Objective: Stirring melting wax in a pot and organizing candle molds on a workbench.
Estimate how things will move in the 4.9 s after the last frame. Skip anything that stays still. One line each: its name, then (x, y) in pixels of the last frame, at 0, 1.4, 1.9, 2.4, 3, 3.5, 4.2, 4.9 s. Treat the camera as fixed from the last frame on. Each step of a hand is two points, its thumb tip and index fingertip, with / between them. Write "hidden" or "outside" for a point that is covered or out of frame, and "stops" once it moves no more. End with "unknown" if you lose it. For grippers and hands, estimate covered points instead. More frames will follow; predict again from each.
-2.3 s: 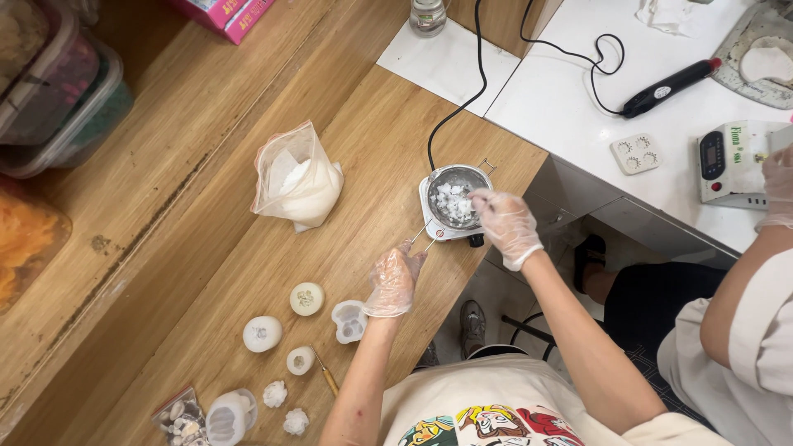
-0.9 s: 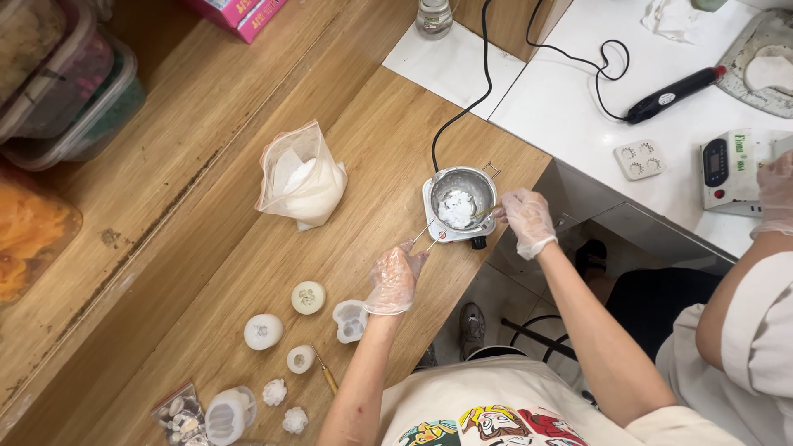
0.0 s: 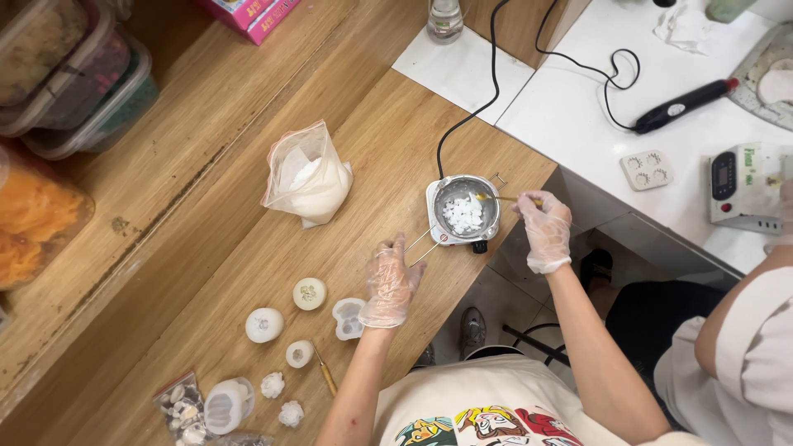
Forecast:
small gold stirring spoon: (501, 198) (486, 196) (492, 192) (488, 181) (491, 210) (483, 184) stops
left hand: (424, 266)/(401, 235) (447, 237)/(433, 253) (448, 238)/(432, 248) (449, 238)/(432, 251) (447, 239)/(431, 254) stops
right hand: (523, 196)/(519, 196) (510, 194)/(506, 193) (510, 184)/(510, 188) (506, 174)/(505, 179) (502, 198)/(500, 203) (497, 185)/(493, 185) stops

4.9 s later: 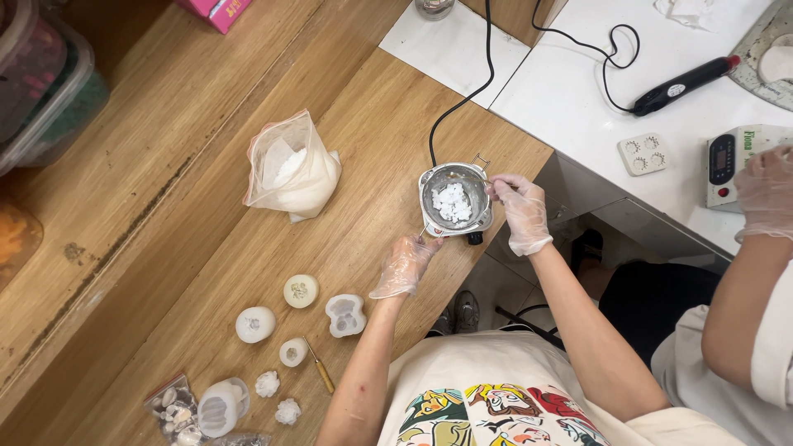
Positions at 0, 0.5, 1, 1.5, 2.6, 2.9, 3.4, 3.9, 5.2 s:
small gold stirring spoon: (478, 180) (474, 213) (469, 204) (484, 201) (475, 193) (486, 201) (483, 198) (482, 213) (483, 189)
right hand: (499, 182)/(492, 181) (494, 201)/(489, 207) (494, 194)/(487, 196) (494, 196)/(493, 199) (486, 193)/(482, 192) (501, 193)/(496, 198) (509, 196)/(502, 196) (497, 201)/(492, 205) (497, 188)/(491, 189)

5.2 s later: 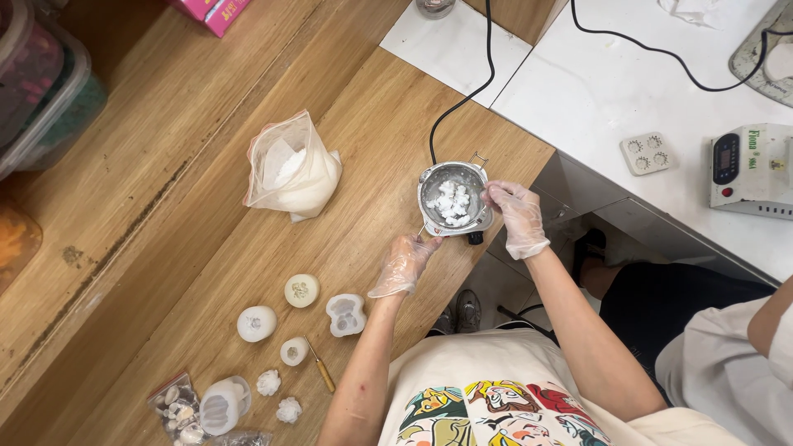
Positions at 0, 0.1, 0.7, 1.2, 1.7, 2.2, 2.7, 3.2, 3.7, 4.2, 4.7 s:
small gold stirring spoon: (480, 187) (477, 186) (471, 217) (479, 188) (472, 207) (471, 204) (481, 192) (463, 218) (477, 191) (472, 216) (476, 193)
right hand: (494, 187)/(488, 187) (490, 189)/(484, 187) (486, 210)/(479, 213) (492, 191)/(486, 188) (491, 198)/(487, 203) (495, 197)/(489, 201) (492, 195)/(489, 194) (491, 205)/(484, 211) (487, 190)/(483, 191) (492, 205)/(484, 212) (495, 191)/(488, 193)

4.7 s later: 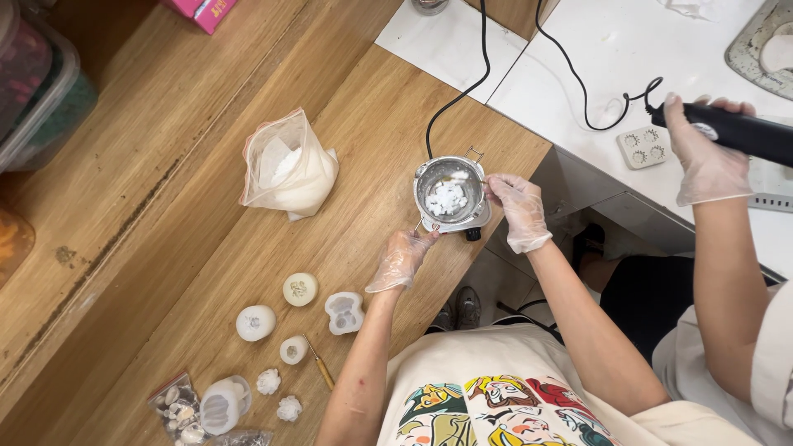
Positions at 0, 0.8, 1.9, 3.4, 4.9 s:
small gold stirring spoon: (476, 181) (473, 196) (477, 182) (467, 209) (470, 184)
right hand: (495, 179)/(488, 181) (496, 193)/(487, 196) (496, 182)/(488, 182) (486, 199)/(478, 204) (486, 176)/(478, 182)

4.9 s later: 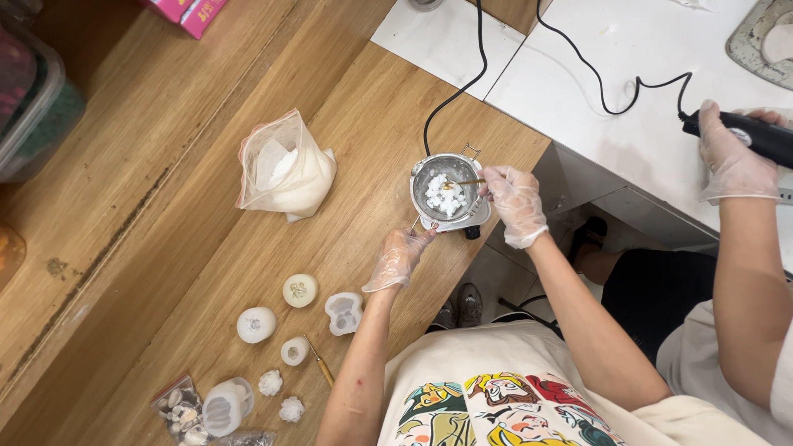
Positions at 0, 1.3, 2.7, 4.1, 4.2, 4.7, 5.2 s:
small gold stirring spoon: (467, 182) (451, 205) (451, 194) (453, 202) (454, 196) (471, 210) (470, 212)
right hand: (483, 174)/(475, 180) (471, 193)/(465, 201) (462, 189)/(456, 193) (474, 195)/(466, 202) (473, 193)/(465, 198) (468, 226)/(474, 227) (465, 230)/(469, 232)

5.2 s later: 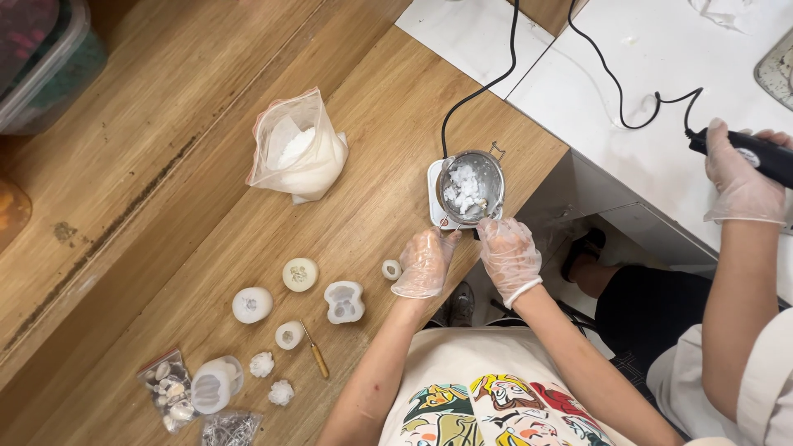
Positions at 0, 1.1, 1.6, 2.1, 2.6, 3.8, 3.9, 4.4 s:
small gold stirring spoon: (487, 212) (480, 195) (490, 203) (483, 195) (479, 191) (495, 186) stops
right hand: (480, 230)/(484, 233) (484, 213)/(483, 209) (490, 220)/(492, 219) (486, 219)/(485, 217) (487, 214)/(484, 211) (507, 202)/(506, 196) stops

